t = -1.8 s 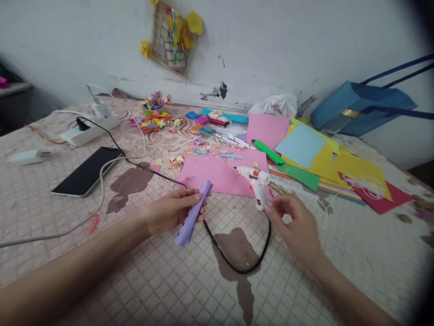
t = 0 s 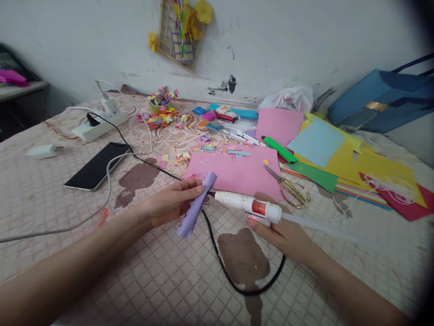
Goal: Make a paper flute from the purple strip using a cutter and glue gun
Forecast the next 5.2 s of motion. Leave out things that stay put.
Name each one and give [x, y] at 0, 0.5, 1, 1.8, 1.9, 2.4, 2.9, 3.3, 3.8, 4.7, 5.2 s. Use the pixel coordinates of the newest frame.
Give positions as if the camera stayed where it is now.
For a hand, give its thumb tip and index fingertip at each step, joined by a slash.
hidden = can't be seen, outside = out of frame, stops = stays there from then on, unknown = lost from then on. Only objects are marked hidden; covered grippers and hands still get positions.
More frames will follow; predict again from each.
purple paper tube: [197, 205] [197, 206] [197, 207] [196, 203] [196, 203] [196, 204] [197, 209] [196, 211] [196, 214] [194, 233] [193, 227]
white hot glue gun: [253, 207] [253, 205] [259, 195] [246, 217] [244, 220] [250, 211] [258, 195] [269, 172] stops
left hand: [206, 189]/[207, 190] [207, 190]/[209, 190] [208, 192]/[210, 191] [204, 188]/[206, 188] [204, 187]/[206, 188] [206, 189]/[208, 188] [208, 193]/[209, 193] [209, 194]/[207, 194] [209, 197]/[208, 198] [217, 217]/[220, 218] [217, 214]/[219, 217]
right hand: [247, 219]/[252, 224] [248, 215]/[253, 220] [251, 206]/[256, 214] [242, 227]/[254, 236] [241, 230]/[252, 237] [244, 220]/[252, 229] [252, 207]/[257, 214] [264, 185]/[267, 185] [275, 196]/[286, 212] [228, 210]/[217, 207] [231, 213]/[220, 210]

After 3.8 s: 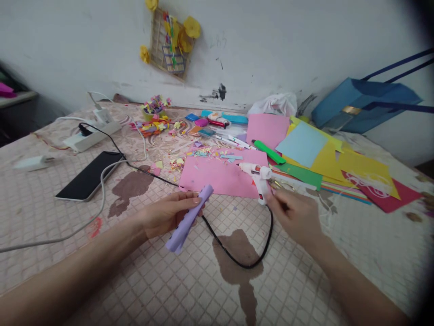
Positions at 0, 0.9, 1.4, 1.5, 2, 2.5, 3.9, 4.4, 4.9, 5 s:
purple paper tube: [190, 218] [188, 237] [187, 231] [187, 229] [185, 229] [196, 198] [197, 196] [201, 200] stops
left hand: [202, 201]/[201, 202] [210, 220]/[214, 221] [210, 217]/[213, 220] [209, 216]/[212, 218] [209, 215]/[213, 218] [201, 199]/[210, 204] [208, 203]/[204, 202] [208, 204]/[204, 207] [204, 200]/[203, 209] [204, 200]/[203, 208]
right hand: [264, 196]/[275, 211] [220, 213]/[210, 210] [223, 215]/[212, 213] [221, 220]/[212, 211] [220, 218]/[212, 215] [224, 208]/[219, 204] [211, 216]/[214, 221] [211, 218]/[218, 226] [210, 219]/[217, 229] [210, 219]/[218, 231]

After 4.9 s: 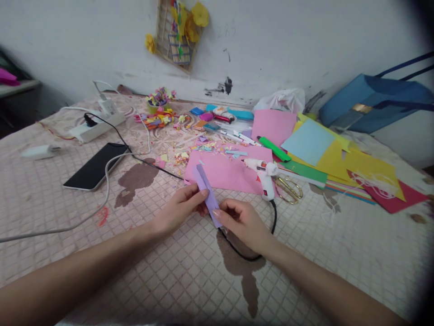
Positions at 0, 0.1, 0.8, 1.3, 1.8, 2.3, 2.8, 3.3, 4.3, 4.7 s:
purple paper tube: [209, 196] [209, 196] [209, 219] [207, 230] [200, 223] [200, 227] [206, 220] [212, 212] [213, 192] [204, 191]
left hand: [210, 193]/[208, 202] [210, 194]/[208, 202] [217, 207]/[218, 212] [221, 220]/[222, 225] [215, 213]/[217, 220] [216, 214]/[217, 221] [214, 219]/[222, 216] [208, 223]/[225, 209] [214, 213]/[218, 194] [211, 197]/[214, 190]
right hand: [215, 212]/[222, 223] [215, 213]/[223, 225] [228, 196]/[224, 192] [226, 200]/[225, 200] [226, 209]/[219, 197] [224, 214]/[215, 203] [231, 206]/[219, 202] [235, 203]/[225, 200] [230, 201]/[227, 194] [225, 204]/[221, 196]

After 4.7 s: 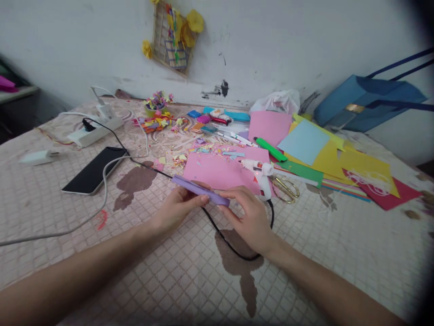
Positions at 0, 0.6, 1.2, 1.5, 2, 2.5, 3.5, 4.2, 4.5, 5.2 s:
purple paper tube: [201, 192] [200, 192] [196, 193] [198, 189] [197, 182] [197, 180] [201, 181] stops
white hot glue gun: [260, 171] [260, 171] [260, 171] [260, 171] [260, 171] [259, 170] [248, 187] [246, 188] [248, 185] [241, 196]
left hand: [208, 198]/[211, 191] [209, 199]/[212, 194] [209, 202]/[209, 196] [210, 199]/[210, 194] [202, 187]/[206, 182] [200, 182]/[204, 179] stops
right hand: [222, 205]/[218, 197] [221, 206]/[218, 201] [214, 214]/[206, 204] [217, 210]/[210, 203] [250, 205]/[252, 214] [257, 186]/[264, 187] [244, 203]/[237, 196] [243, 204]/[239, 204] [244, 202]/[242, 205] [239, 214]/[244, 222]

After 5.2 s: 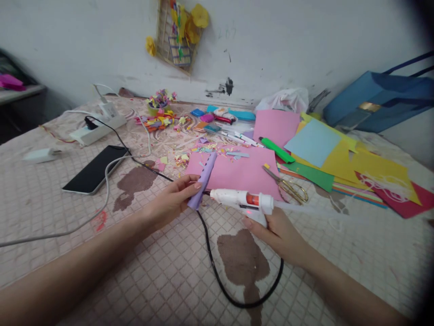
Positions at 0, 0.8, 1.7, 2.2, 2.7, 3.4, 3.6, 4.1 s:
white hot glue gun: [246, 200] [240, 211] [240, 213] [252, 196] [249, 199] [255, 194] [273, 173] [267, 173]
right hand: [244, 219]/[248, 227] [241, 229]/[243, 232] [241, 230]/[243, 234] [247, 215]/[254, 227] [245, 218]/[252, 229] [251, 212]/[250, 212] [266, 187]/[266, 195] [267, 188]/[267, 180]

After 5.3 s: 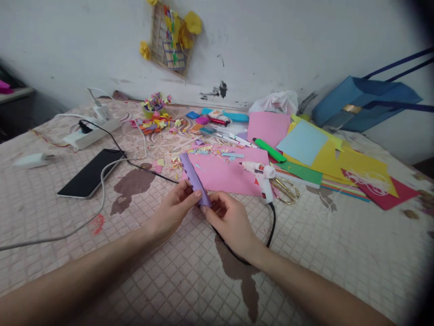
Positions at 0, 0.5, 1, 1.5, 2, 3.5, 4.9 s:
purple paper tube: [195, 180] [192, 182] [190, 184] [189, 184] [188, 189] stops
left hand: [205, 192]/[204, 185] [205, 195]/[202, 188] [205, 196]/[202, 191] [204, 197]/[202, 192] [208, 200]/[210, 196] [208, 200]/[207, 195] [200, 192]/[201, 189]

